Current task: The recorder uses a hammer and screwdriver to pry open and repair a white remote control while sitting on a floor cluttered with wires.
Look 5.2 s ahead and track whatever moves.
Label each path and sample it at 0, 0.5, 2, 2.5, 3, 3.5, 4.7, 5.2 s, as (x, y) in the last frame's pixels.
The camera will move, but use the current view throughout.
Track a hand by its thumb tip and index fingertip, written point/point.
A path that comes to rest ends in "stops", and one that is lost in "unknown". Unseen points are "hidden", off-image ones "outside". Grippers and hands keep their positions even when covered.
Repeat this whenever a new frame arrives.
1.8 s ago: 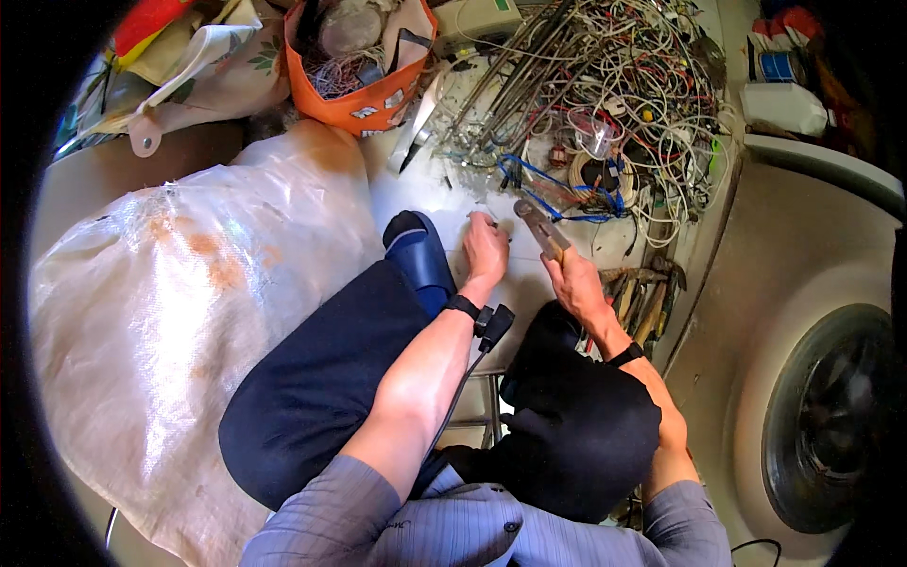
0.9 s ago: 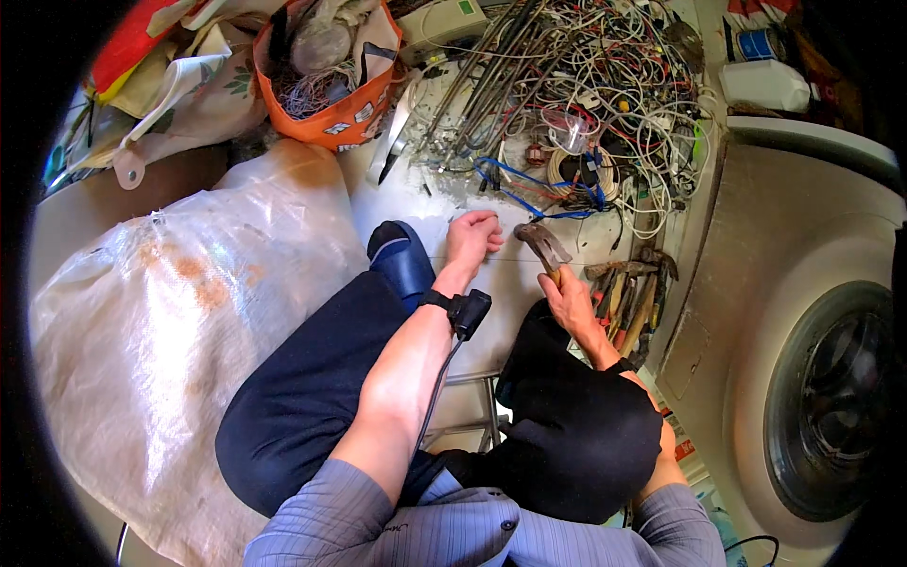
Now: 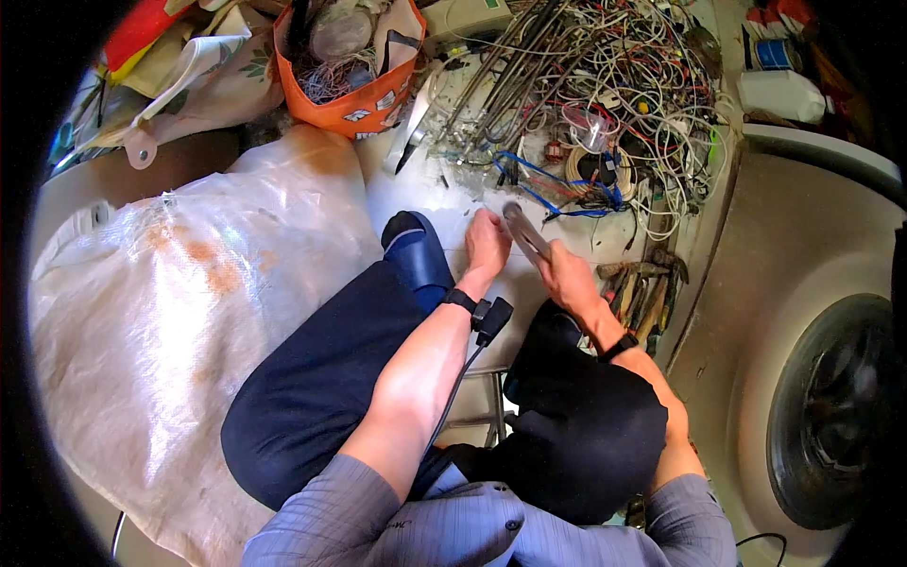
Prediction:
claw hammer with short wooden handle: (531, 238) (537, 236) (525, 234) (563, 251) (553, 297) (552, 299) (555, 294) (558, 295)
left hand: (502, 225)/(496, 218) (502, 224)/(490, 219) (497, 227)/(488, 216) (488, 221)/(486, 221) (465, 317)/(458, 317) (461, 208)/(456, 203) (501, 222)/(504, 221) (489, 232)/(487, 227)
right hand: (540, 260)/(550, 254) (542, 252)/(552, 242) (531, 253)/(545, 249) (559, 267)/(569, 263) (550, 314)/(562, 310) (549, 315)/(559, 309) stops

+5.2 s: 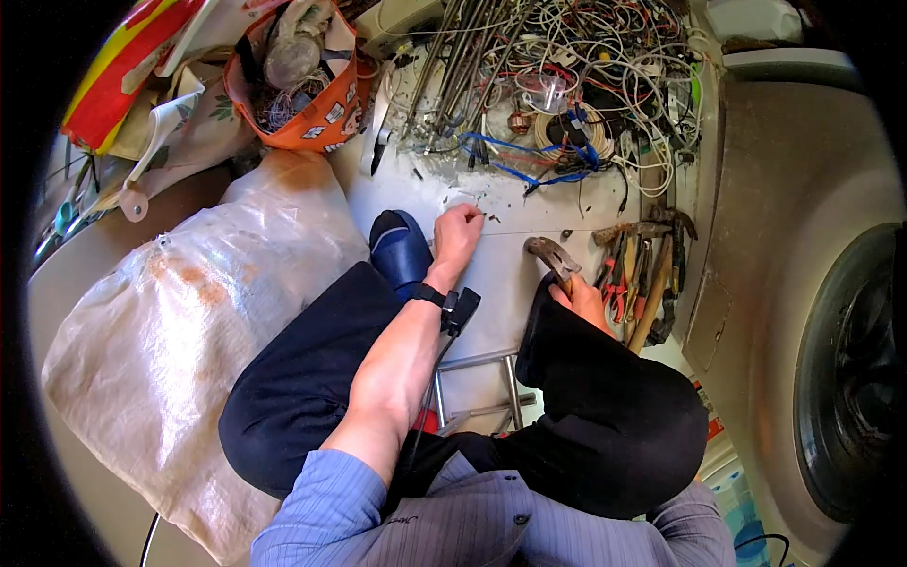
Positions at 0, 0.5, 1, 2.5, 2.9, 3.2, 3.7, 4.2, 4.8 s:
claw hammer with short wooden handle: (560, 268) (558, 268) (560, 267) (554, 265) (602, 280) (645, 347) (630, 385) (633, 373) (611, 350)
left hand: (480, 213)/(478, 209) (503, 216)/(493, 206) (469, 211)/(469, 207) (506, 212)/(501, 210) (500, 137)/(506, 123) (489, 74)/(503, 68) (492, 188)/(519, 147) (511, 242)/(535, 202) (555, 302)/(562, 259)
right hand: (554, 285)/(566, 276) (553, 284)/(566, 276) (553, 283)/(567, 278) (552, 282)/(563, 277) (588, 295)/(596, 285) (634, 357)/(641, 349) (617, 389)/(620, 394) (620, 377)/(625, 379) (597, 358)/(617, 355)

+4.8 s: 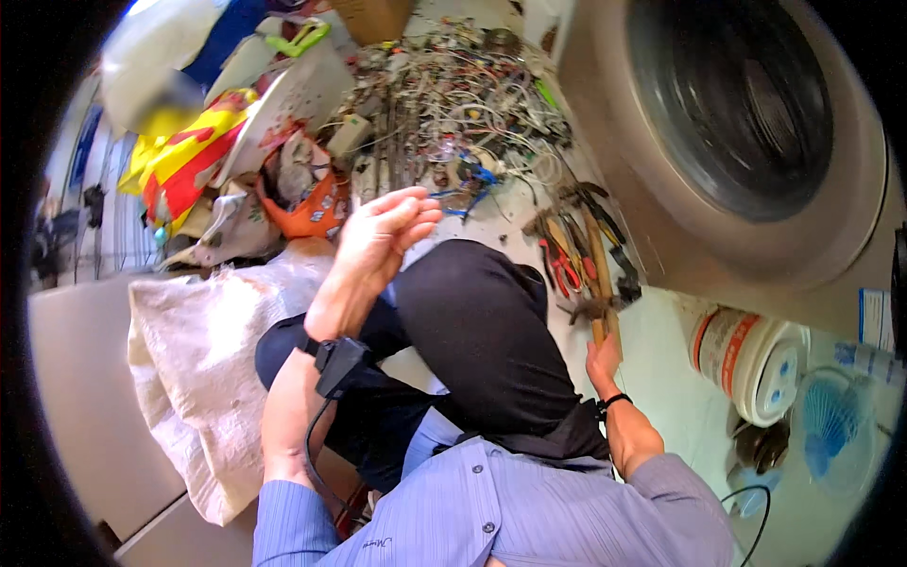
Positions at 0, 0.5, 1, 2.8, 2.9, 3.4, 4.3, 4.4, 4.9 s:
small dark metal parts: hidden (436, 211) (438, 231) (459, 251) (461, 252) (485, 228) (479, 227) (479, 227) (484, 221)
left hand: (414, 193)/(424, 187) (428, 209)/(442, 185) (424, 215)/(445, 201) (426, 192)/(513, 202) (426, 190)/(516, 203) (457, 209)/(493, 229) (463, 213)/(487, 238) (457, 213)/(486, 240) (433, 202)/(489, 218)
right hand: (590, 338)/(608, 330) (587, 241)/(588, 230) (482, 214)/(464, 203) (475, 244)/(466, 225) (473, 247)/(463, 229) (491, 224)/(484, 224) (487, 225)/(473, 223) (490, 226)/(475, 223) (486, 226)/(485, 219)

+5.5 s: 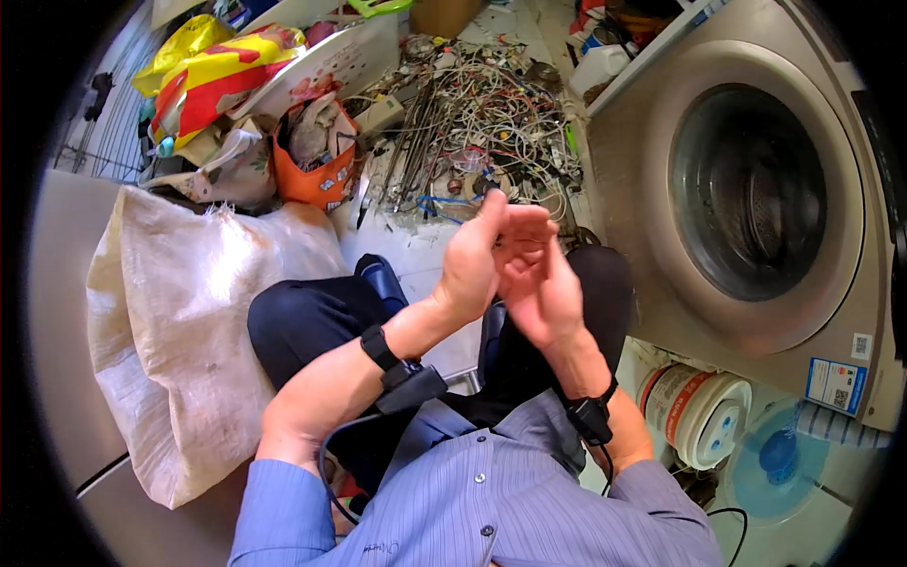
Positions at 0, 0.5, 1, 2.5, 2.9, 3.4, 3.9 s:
left hand: (484, 188)/(543, 210) (561, 295)/(568, 253) (453, 154)/(472, 169) (503, 222)/(503, 226) (510, 234)/(509, 240) (523, 254)/(520, 259) (509, 212)/(514, 220)
right hand: (551, 233)/(519, 223) (540, 235)/(497, 220) (570, 219)/(512, 210) unknown

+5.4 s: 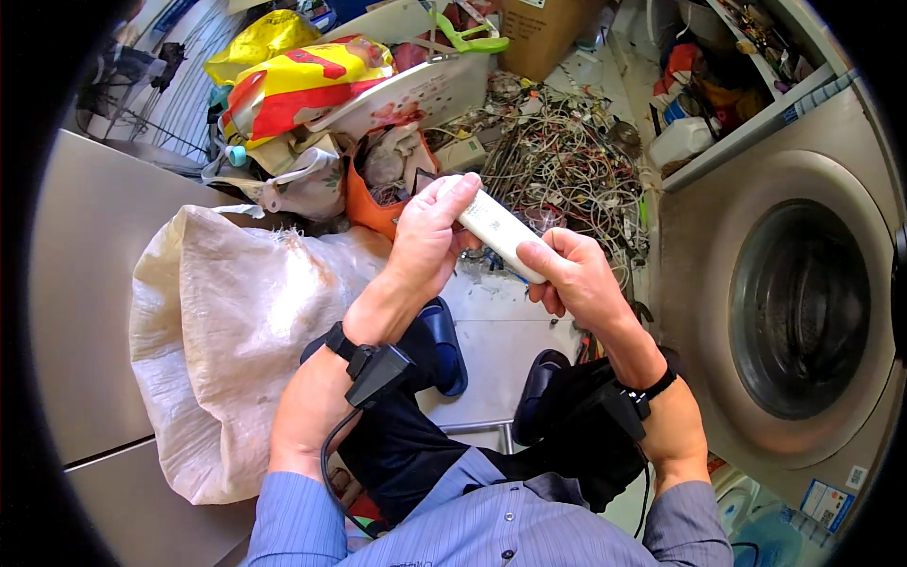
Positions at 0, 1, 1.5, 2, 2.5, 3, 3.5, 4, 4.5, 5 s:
white remote control: (499, 230) (449, 225) (438, 216) (432, 218) (447, 226) (431, 216) (443, 225) (446, 242) (432, 229) (447, 226)
white battery cover: (530, 261) (475, 266) (469, 254) (466, 251) (471, 266) (469, 250) (466, 262) (468, 289) (486, 312) (508, 321)
left hand: (468, 172)/(479, 186) (433, 159)/(460, 188) (410, 151)/(446, 178) (397, 154)/(434, 179) (426, 156)/(458, 184) (405, 159)/(436, 180) (433, 159)/(450, 190) (431, 164)/(461, 196) (406, 150)/(444, 179) (411, 154)/(458, 175)
right hand: (523, 241)/(529, 265) (468, 242)/(473, 272) (467, 241)/(470, 276) (456, 266)/(463, 251) (463, 252)/(466, 281) (467, 244)/(472, 251) (449, 269)/(469, 242) (464, 253)/(446, 264) (471, 269)/(450, 260) (488, 261)/(470, 267)

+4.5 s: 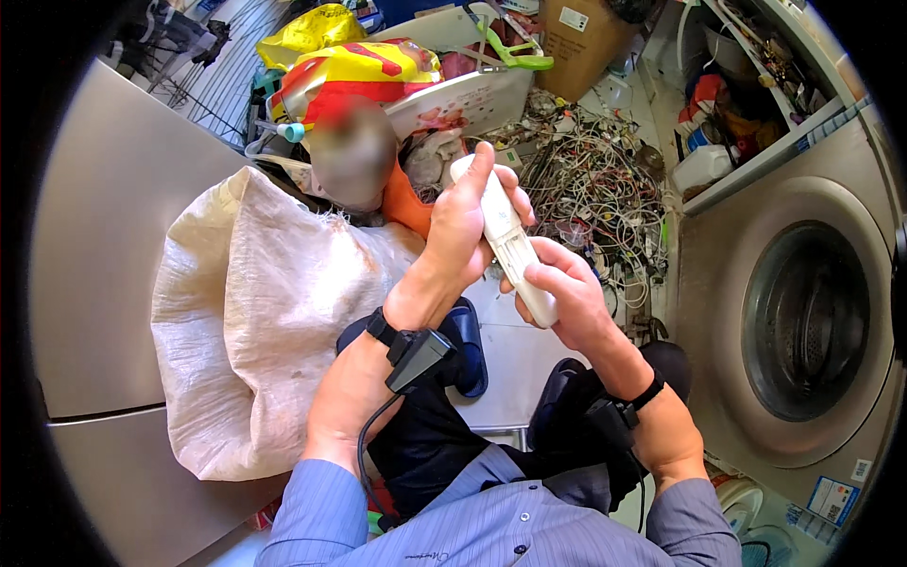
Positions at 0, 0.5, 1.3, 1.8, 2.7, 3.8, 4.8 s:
white remote control: (496, 220) (507, 220) (529, 243) (536, 263) (523, 249) (546, 247) (550, 254)
white battery cover: (539, 301) (556, 311) (564, 318) (560, 333) hidden hidden hidden
left hand: (481, 145)/(510, 177) (480, 151)/(518, 176) (517, 183)/(566, 195) (521, 196)/(573, 226) (512, 188)/(531, 218) (562, 252)/(557, 225) (557, 261)/(554, 238)
right hand: (530, 260)/(507, 251) (543, 254)/(524, 260) (552, 270)/(548, 271) (540, 286)/(529, 280) (521, 304)/(530, 276) (551, 291)/(564, 285) (547, 293)/(560, 280)

